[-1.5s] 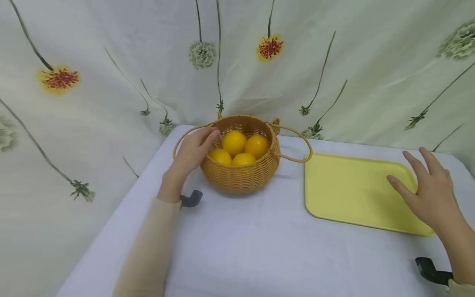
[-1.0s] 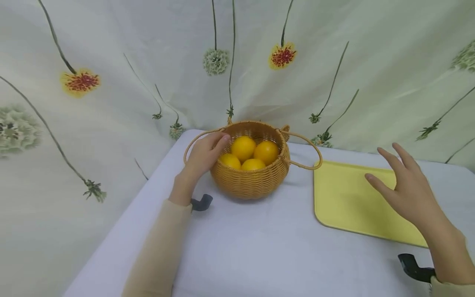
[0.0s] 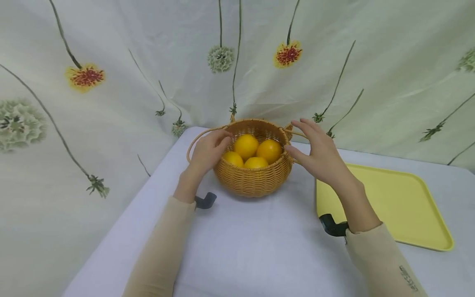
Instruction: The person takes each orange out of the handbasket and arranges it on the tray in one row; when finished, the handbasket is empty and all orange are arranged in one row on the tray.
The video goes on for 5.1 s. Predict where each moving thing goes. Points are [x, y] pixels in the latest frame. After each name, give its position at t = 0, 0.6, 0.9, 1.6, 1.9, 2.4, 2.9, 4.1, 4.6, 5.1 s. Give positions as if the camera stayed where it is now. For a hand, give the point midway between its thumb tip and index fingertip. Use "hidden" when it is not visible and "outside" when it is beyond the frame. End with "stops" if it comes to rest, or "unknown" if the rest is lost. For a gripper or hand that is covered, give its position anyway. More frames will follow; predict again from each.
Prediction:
orange: [256, 164] [256, 164] [256, 164] [251, 166] [250, 166] [247, 166] [248, 164] [292, 145] [335, 149] [341, 161]
right hand: [279, 135] [249, 134] [243, 149] [246, 166] [244, 167] [243, 166] [243, 165] [285, 140] [328, 141] [328, 155]

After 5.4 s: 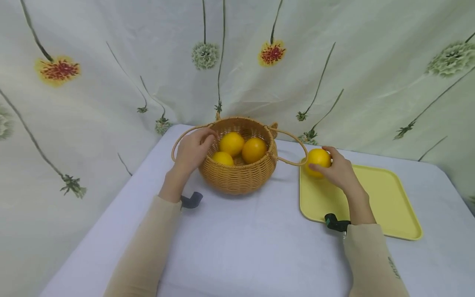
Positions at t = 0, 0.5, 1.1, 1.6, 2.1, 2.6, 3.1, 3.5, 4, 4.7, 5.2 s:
right hand: [306, 155] [305, 158] [304, 159] [305, 159] [306, 158] [312, 149] [286, 129] [245, 125] [214, 142] [212, 160] [212, 156]

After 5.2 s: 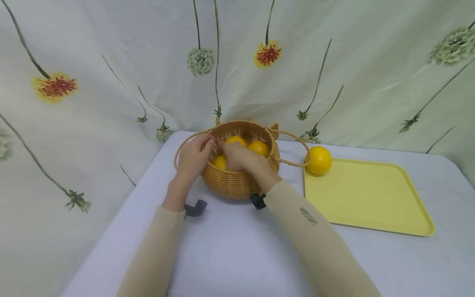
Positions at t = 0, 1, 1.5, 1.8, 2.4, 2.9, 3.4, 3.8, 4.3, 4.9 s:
orange: [220, 163] [258, 143] [306, 144] [319, 146] [349, 154] [343, 162] stops
right hand: [213, 161] [247, 142] [293, 143] [307, 143] [336, 151] [330, 158] [330, 156] [333, 156] [337, 151] [320, 137]

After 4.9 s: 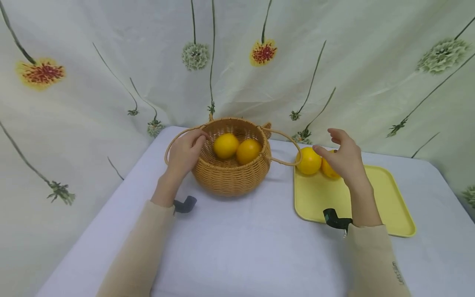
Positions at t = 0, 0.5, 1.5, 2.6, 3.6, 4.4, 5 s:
orange: [226, 146] [226, 146] [226, 146] [213, 157] [213, 163] [221, 149] [242, 138]
right hand: [312, 138] [272, 123] [218, 127] [206, 156] [207, 164] [213, 149] [230, 139]

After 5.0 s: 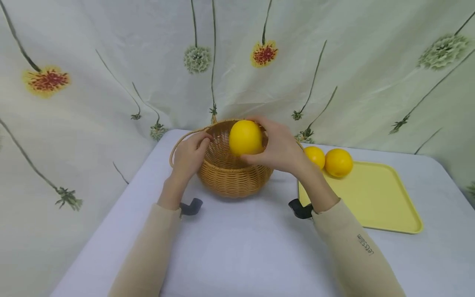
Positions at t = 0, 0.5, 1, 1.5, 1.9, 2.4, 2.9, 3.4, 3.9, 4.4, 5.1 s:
orange: [246, 139] [291, 137] [319, 139] [358, 141] [368, 148] [368, 162] [363, 164] stops
right hand: [234, 140] [280, 138] [307, 138] [345, 139] [356, 145] [358, 160] [355, 155] stops

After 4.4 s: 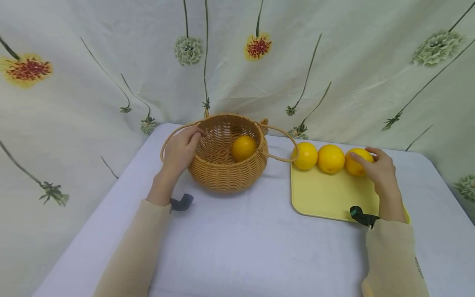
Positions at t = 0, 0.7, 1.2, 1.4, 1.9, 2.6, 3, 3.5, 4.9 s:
orange: [244, 148] [244, 148] [244, 148] [244, 148] [244, 148] [244, 148] [244, 148] [244, 148] [224, 148]
right hand: [350, 150] [348, 151] [351, 149] [352, 147] [341, 133] [270, 121] [244, 121] [223, 130] [212, 147]

